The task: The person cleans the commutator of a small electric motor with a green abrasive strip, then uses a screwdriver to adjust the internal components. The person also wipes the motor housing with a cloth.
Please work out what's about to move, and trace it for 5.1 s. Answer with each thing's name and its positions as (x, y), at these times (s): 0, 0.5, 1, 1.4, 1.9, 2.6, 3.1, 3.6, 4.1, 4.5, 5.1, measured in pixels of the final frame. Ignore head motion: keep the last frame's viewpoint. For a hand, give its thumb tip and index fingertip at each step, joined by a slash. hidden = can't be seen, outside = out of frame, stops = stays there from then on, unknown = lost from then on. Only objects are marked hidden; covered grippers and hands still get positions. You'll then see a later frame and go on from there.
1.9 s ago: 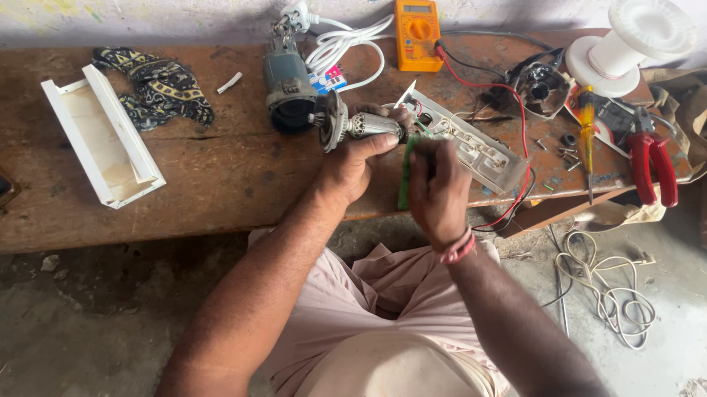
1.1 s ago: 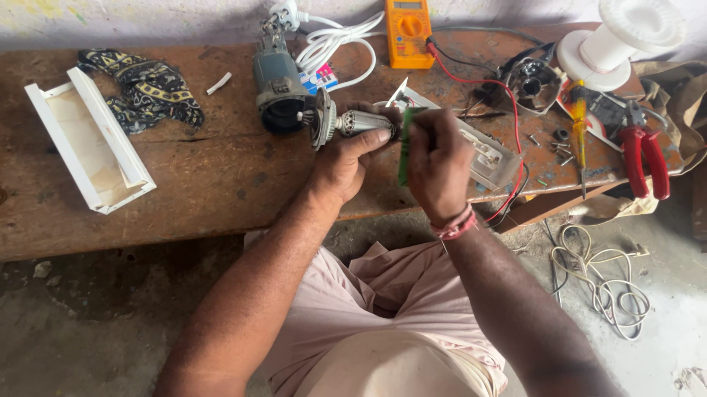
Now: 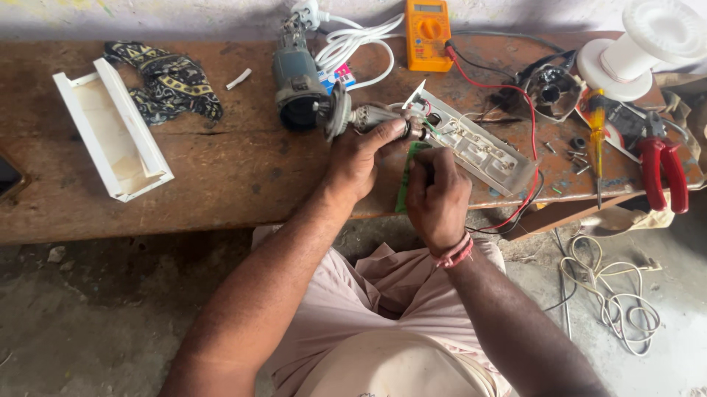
metal motor armature with gear flange: (367, 117) (363, 119) (365, 122) (362, 126) (364, 129) (363, 123) (362, 122) (355, 126) (357, 125) (357, 129) (360, 136)
green-backed abrasive strip: (407, 176) (406, 178) (436, 148) (423, 147) (430, 150) (431, 154) (426, 144) (409, 149) (407, 168) (407, 163) (407, 191)
left hand: (394, 127)/(393, 116) (392, 127)/(393, 120) (395, 134)/(380, 112) (390, 124)/(383, 113) (393, 133)/(384, 112) (384, 120)/(384, 114) (380, 120)/(382, 115) (375, 120)/(381, 112) (379, 119)/(378, 112) (382, 125)/(379, 113) (389, 141)/(380, 117)
right hand: (417, 159)/(420, 157) (416, 165)/(419, 165) (441, 145)/(475, 109) (423, 145)/(434, 129) (434, 136)/(450, 110) (438, 140)/(460, 120) (431, 128)/(455, 109) (416, 128)/(433, 115) (411, 151)/(427, 132) (413, 143)/(428, 124) (416, 174)/(428, 155)

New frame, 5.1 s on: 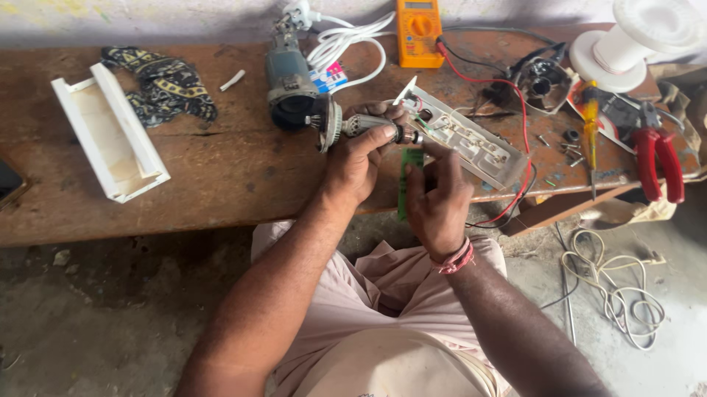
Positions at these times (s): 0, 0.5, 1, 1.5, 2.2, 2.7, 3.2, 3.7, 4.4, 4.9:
green-backed abrasive strip: (407, 181) (418, 164) (418, 146) (447, 150) (444, 141) (443, 141) (446, 140) (445, 163) (418, 153) hidden
left hand: (388, 132)/(380, 108) (389, 131)/(380, 109) (391, 129)/(387, 110) (382, 114)/(377, 103) (383, 114)/(379, 102) (383, 115)/(379, 102) (383, 115)/(379, 103) (385, 118)/(380, 105) (392, 120)/(382, 106) (386, 119)/(377, 103)
right hand: (416, 164)/(427, 145) (427, 148)/(444, 132) (425, 128)/(441, 112) (456, 154)/(472, 127) (443, 157)/(457, 127) (449, 152)/(446, 143) (456, 144)/(439, 137) (457, 135)/(437, 136) (422, 121)/(421, 133) (416, 120)/(425, 131)

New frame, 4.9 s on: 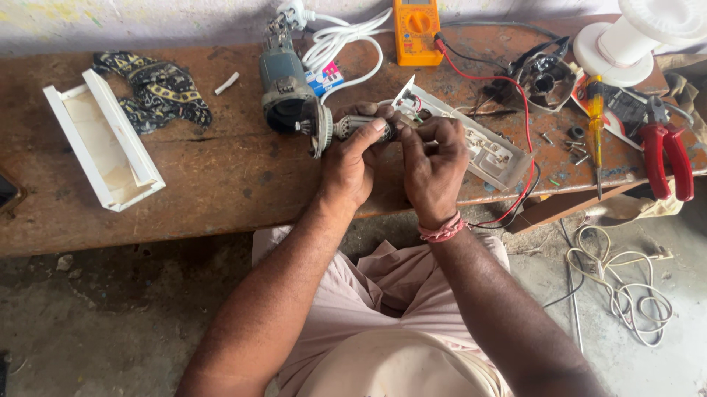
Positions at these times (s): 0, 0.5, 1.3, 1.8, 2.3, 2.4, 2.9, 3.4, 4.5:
metal motor armature with gear flange: (351, 128) (354, 130) (359, 131) (363, 133) (367, 135) (360, 135) (357, 135) stops
green-backed abrasive strip: hidden hidden (429, 172) (423, 166) (416, 165) (411, 175) (408, 179) (407, 181) (400, 183)
left hand: (377, 126)/(368, 110) (381, 132)/(375, 115) (388, 136)/(378, 112) (394, 139)/(387, 117) (397, 144)/(388, 122) (394, 141)/(383, 121) (389, 140)/(377, 120) (386, 138)/(374, 118) (380, 135)/(367, 115)
right hand: (409, 126)/(418, 136) (415, 112)/(417, 127) (423, 152)/(436, 136) (423, 144)/(433, 144) (419, 133)/(428, 141) (412, 150)/(421, 157) (409, 152)/(418, 157) (411, 153)/(421, 158) (403, 155)/(414, 160)

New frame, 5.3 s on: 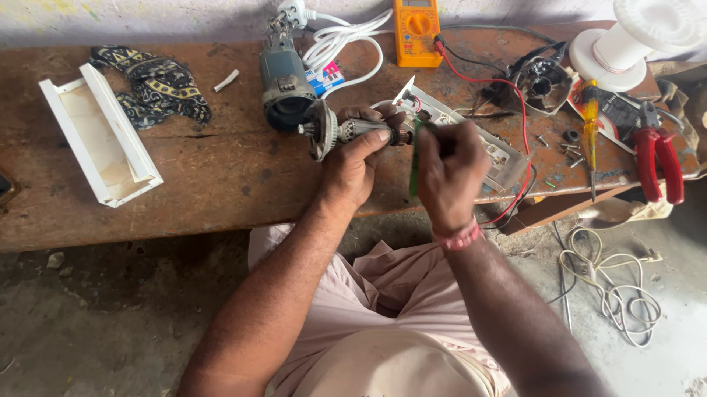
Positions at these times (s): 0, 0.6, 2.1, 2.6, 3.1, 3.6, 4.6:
metal motor armature with gear flange: (353, 131) (357, 131) (349, 136) stops
green-backed abrasive strip: (415, 161) (425, 172) (409, 167) (396, 178) (394, 182) (393, 179) (393, 193)
left hand: (382, 139)/(373, 120) (383, 134)/(377, 116) (376, 144)/(364, 121) (373, 143)/(359, 123) (369, 141)/(356, 123) (366, 138)/(350, 119) (369, 139)/(356, 122)
right hand: (425, 131)/(436, 139) (439, 145)/(438, 146) (413, 134)/(424, 140) (397, 142)/(407, 145) (398, 137)/(411, 144) (397, 135)/(412, 144) (395, 145)/(409, 153)

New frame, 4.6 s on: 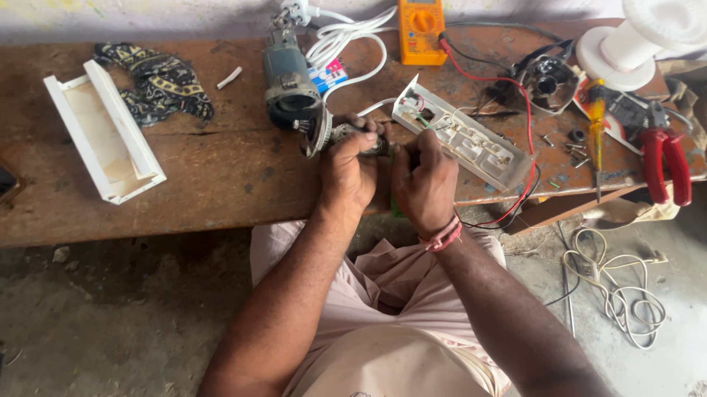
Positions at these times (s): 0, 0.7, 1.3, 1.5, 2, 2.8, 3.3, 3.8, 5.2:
green-backed abrasive strip: (394, 192) (401, 180) (424, 179) (425, 174) (389, 189) (393, 175) (389, 179) (416, 179) (403, 187)
left hand: (370, 137)/(357, 120) (366, 135)/(354, 120) (350, 123)/(351, 124) (356, 125)/(356, 125) (354, 123)/(352, 125) (355, 125)/(352, 124) (356, 125)/(354, 126) (359, 133)/(354, 127) (353, 121)/(356, 127)
right hand: (396, 144)/(411, 151) (411, 144)/(423, 154) (433, 143)/(440, 149) (428, 144)/(437, 147) (394, 166)/(406, 169) (401, 139)/(415, 148) (397, 142)/(411, 156) (425, 147)/(431, 155) (416, 150)/(425, 163)

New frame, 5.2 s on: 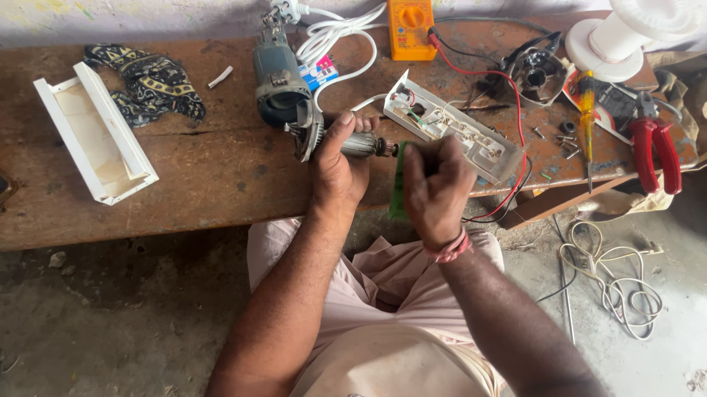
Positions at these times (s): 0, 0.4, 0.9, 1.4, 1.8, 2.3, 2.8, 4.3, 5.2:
metal motor armature with gear flange: (345, 140) (343, 141) (346, 138) (367, 124) (374, 123) (374, 131) (368, 127) (381, 134) (364, 125)
green-backed abrasive strip: (399, 181) (384, 192) (435, 171) (514, 131) (584, 96) stops
black patterned cloth: (150, 85) (150, 85) (150, 85) (150, 85) (150, 85) (150, 85) (169, 65) (464, 155) (407, 144)
left hand: (348, 117)/(351, 123) (347, 116)/(352, 123) (342, 114)/(342, 120) (373, 131)/(375, 107) (400, 119)/(372, 133) (366, 114)/(348, 134) (175, 75)/(156, 62) (370, 122)/(388, 118) (375, 137)/(388, 121)
right hand: (411, 145)/(420, 157) (395, 161)/(403, 169) (448, 143)/(454, 147) (565, 94)/(611, 59) (394, 192)/(415, 161) (393, 176)/(401, 158) (386, 182)/(402, 160) (469, 162)/(474, 144) (406, 179)/(407, 166)

